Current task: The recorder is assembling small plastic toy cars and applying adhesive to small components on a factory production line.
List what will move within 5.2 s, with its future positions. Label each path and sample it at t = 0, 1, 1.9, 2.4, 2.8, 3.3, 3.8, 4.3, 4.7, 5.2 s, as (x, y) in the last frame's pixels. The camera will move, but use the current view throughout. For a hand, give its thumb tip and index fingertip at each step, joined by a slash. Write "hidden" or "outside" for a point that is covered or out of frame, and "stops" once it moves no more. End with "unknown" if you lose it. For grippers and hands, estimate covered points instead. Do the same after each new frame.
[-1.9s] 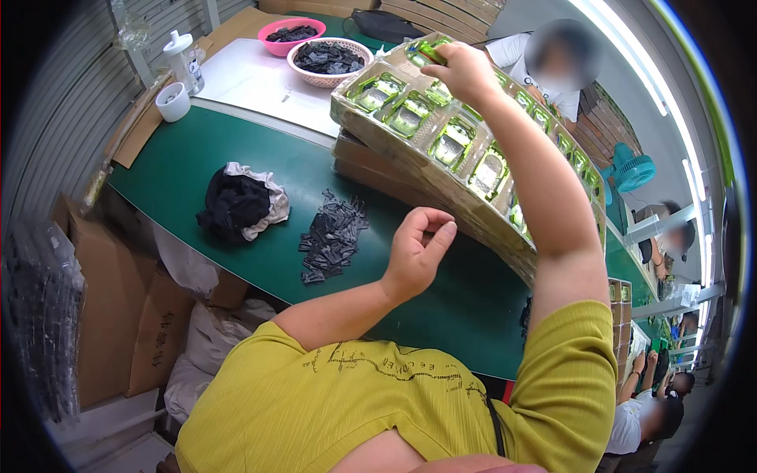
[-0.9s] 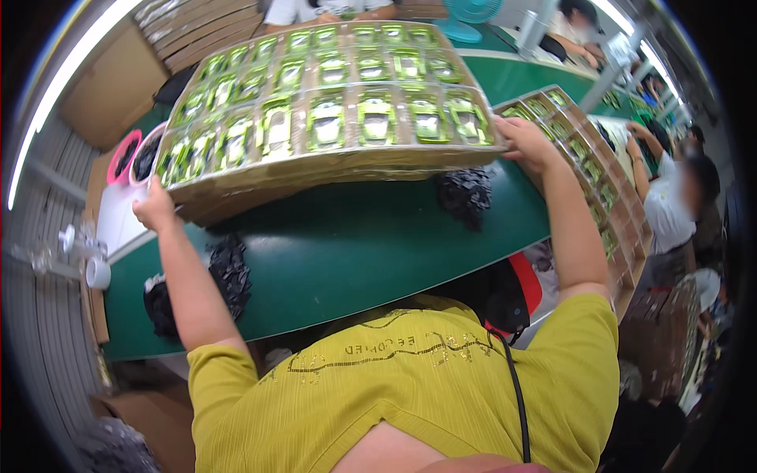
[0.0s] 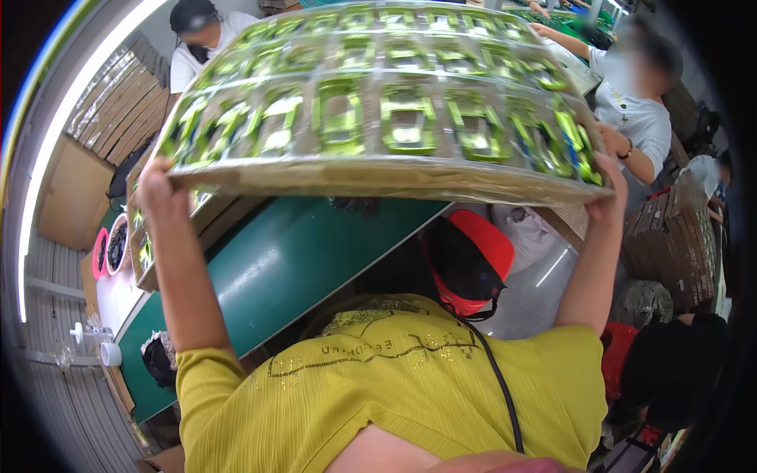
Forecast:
cardboard tray of green car shells: (376, 97) (517, 113) (491, 104) stops
squeeze bottle of yellow glue: hidden hidden hidden (130, 217) (130, 217) (129, 213) (127, 208) (157, 222) (304, 231) (458, 172)
pile of small black plastic parts: (355, 205) (355, 205) (355, 205) (355, 205) (355, 205) (355, 205) (355, 205) (355, 205) (355, 205) (370, 189)
left hand: (166, 160)/(167, 150) (371, 69)/(356, 65) (321, 271)/(320, 260) (170, 310)/(171, 307) (121, 233)/(123, 232) (137, 204)/(133, 206) (120, 206)/(120, 209) (130, 218)/(132, 214) (270, 244)/(260, 222) (408, 176)/(391, 136)
right hand: (601, 156)/(587, 145) (628, 221)/(622, 214) (544, 144)/(550, 129) (306, 253)/(312, 250) (308, 256)/(309, 254) (313, 261)/(311, 260) (304, 260)/(305, 259) (274, 256)/(264, 229) (299, 249)/(293, 229) (459, 174)/(451, 163)

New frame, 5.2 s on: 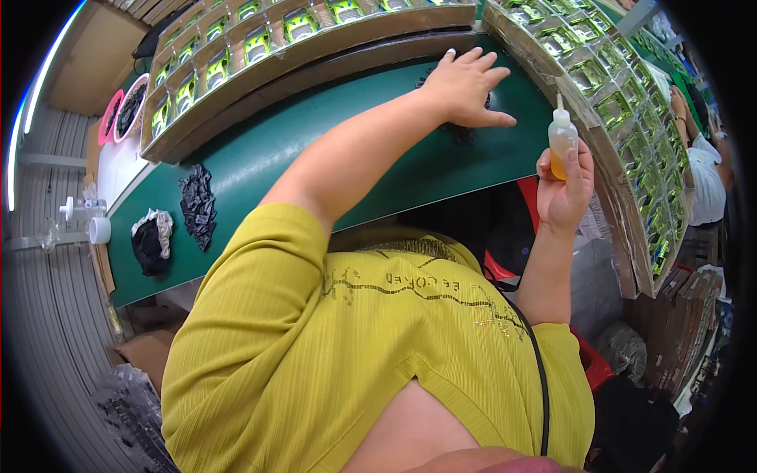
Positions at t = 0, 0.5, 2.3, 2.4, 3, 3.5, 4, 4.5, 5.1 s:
squeeze bottle of yellow glue: (563, 144) (585, 133) (375, 74) (370, 80) (373, 87) (366, 91) stops
pile of small black plastic parts: (458, 112) (405, 122) (376, 143) stops
left hand: (508, 119)/(504, 69) (436, 135)/(435, 91) (323, 141)/(327, 129) (324, 143)/(330, 127) (329, 144)/(336, 132) (331, 144)/(336, 135) unknown
right hand: (575, 151)/(567, 135) (593, 152)/(587, 124) (351, 88)/(345, 68) (344, 98)/(341, 75) (338, 105)/(340, 91) (333, 110)/(335, 96) (330, 112)/(332, 98) (328, 112)/(330, 98) (336, 103)/(335, 93)

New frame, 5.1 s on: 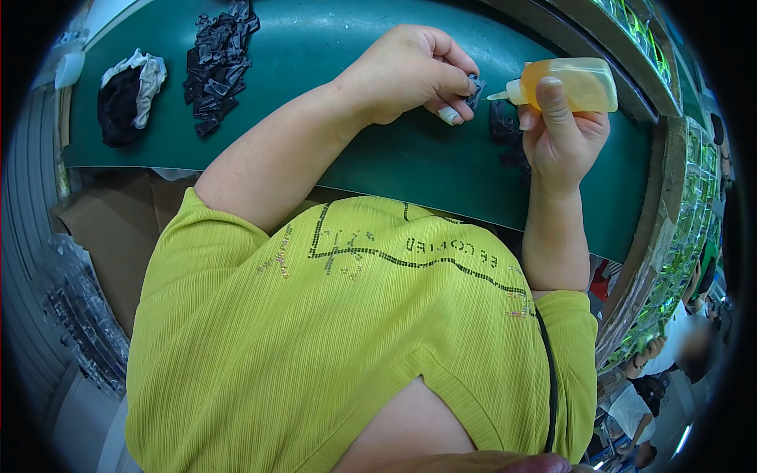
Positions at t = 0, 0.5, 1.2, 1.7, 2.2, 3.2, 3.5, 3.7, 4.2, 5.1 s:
squeeze bottle of yellow glue: (567, 85) (562, 86) (616, 89) (627, 93) (591, 188) (557, 188) (568, 199) (553, 198) (549, 194) (586, 190)
small black plastic part: (474, 90) (465, 79) (453, 65) (452, 73) (451, 81) stops
small black plastic part: hidden hidden hidden (492, 125) (477, 156) (476, 165) (472, 169) (474, 170) (474, 168) hidden
right hand: (554, 89)/(553, 69) (543, 89)/(544, 72) (630, 94)/(603, 70) (635, 100)/(617, 77) (585, 190)/(584, 159) (535, 181)/(549, 166) (555, 200)/(562, 178) (534, 193)/(542, 177) (528, 190)/(532, 176) (587, 191)/(583, 175)

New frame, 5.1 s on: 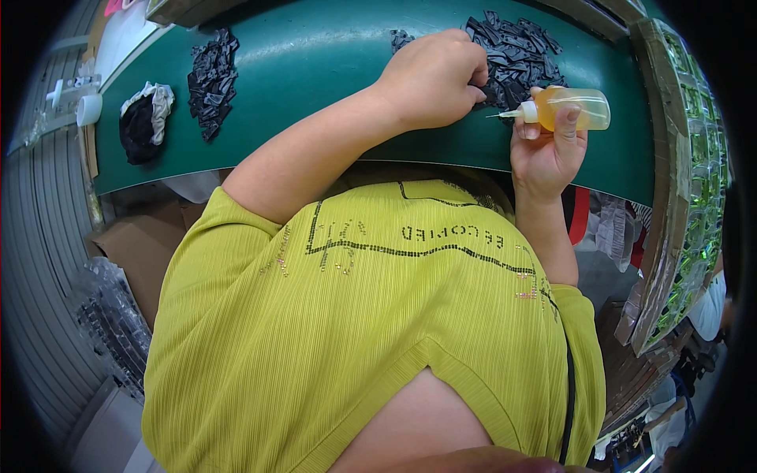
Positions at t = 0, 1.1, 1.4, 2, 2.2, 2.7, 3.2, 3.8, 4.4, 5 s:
squeeze bottle of yellow glue: (569, 109) (543, 119) (546, 119) (551, 120) (538, 122) (528, 117) (563, 107) (559, 115) (546, 119) (560, 117)
small black plastic part: (486, 93) (456, 120) (456, 120) (456, 119) (456, 118) (456, 118) (441, 89) (419, 54) stops
small black plastic part: hidden (464, 76) (464, 76) (464, 76) (464, 76) (464, 76) (464, 76) (457, 120) stops
left hand: (476, 89)/(476, 75) (452, 125)/(456, 99) (452, 126)/(456, 100) (453, 121)/(454, 96) (453, 121)/(455, 96) (454, 119)/(455, 95) (451, 62)/(451, 35) (459, 125)/(466, 115) stops
right hand: (570, 109)/(561, 95) (518, 114)/(522, 102) unknown

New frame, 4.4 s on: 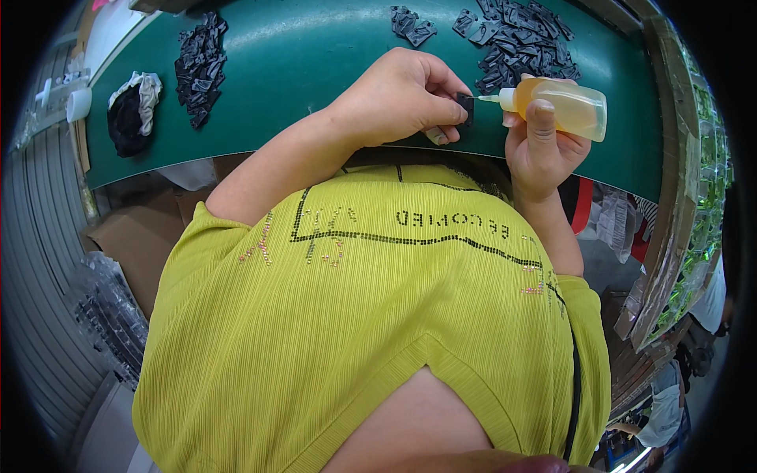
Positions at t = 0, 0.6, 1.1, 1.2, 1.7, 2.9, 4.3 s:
squeeze bottle of yellow glue: (559, 108) (574, 106) (557, 110) (553, 110) (583, 99) (561, 104) (545, 113)
small black plastic part: (465, 109) (463, 106) (462, 106) (462, 106) (422, 30) hidden hidden
left hand: (464, 113)/(466, 103) (464, 112)/(467, 101) (465, 109)/(465, 101) (464, 108)/(465, 100) (425, 39)/(423, 17) (465, 113)/(464, 102) (466, 107)/(465, 98)
right hand: (537, 101)/(538, 90) (573, 108)/(561, 87) (542, 115)/(539, 95) (538, 115)/(535, 96) (586, 101)/(572, 83) (544, 103)/(544, 89) (521, 116)/(525, 100)

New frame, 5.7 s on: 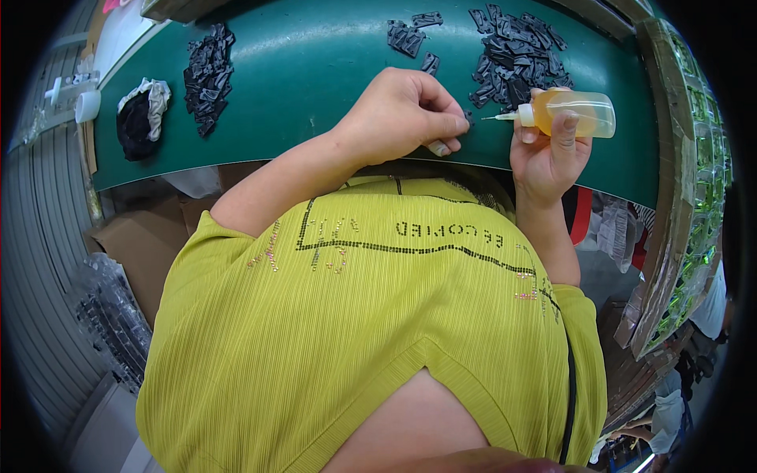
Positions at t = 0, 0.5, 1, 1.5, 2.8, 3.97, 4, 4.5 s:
squeeze bottle of yellow glue: (571, 114) (559, 118) (557, 113) (545, 123) (577, 129) (575, 125) (572, 127) (552, 131)
small black plastic part: (467, 119) (464, 119) (464, 118) (466, 117) (433, 51) stops
small black plastic part: (429, 64) (429, 64) (429, 64) (429, 64) (478, 126) stops
left hand: (461, 125)/(453, 122) (453, 116)/(463, 109) (454, 116)/(462, 108) (461, 112)/(466, 103) (475, 116)/(468, 110) stops
right hand: (568, 115)/(561, 97) (542, 113)/(545, 100) (534, 105)/(537, 98) (524, 125)/(528, 111) (568, 127)/(564, 109) (567, 121)/(558, 110) (565, 124)/(556, 112) (528, 130)/(533, 117)

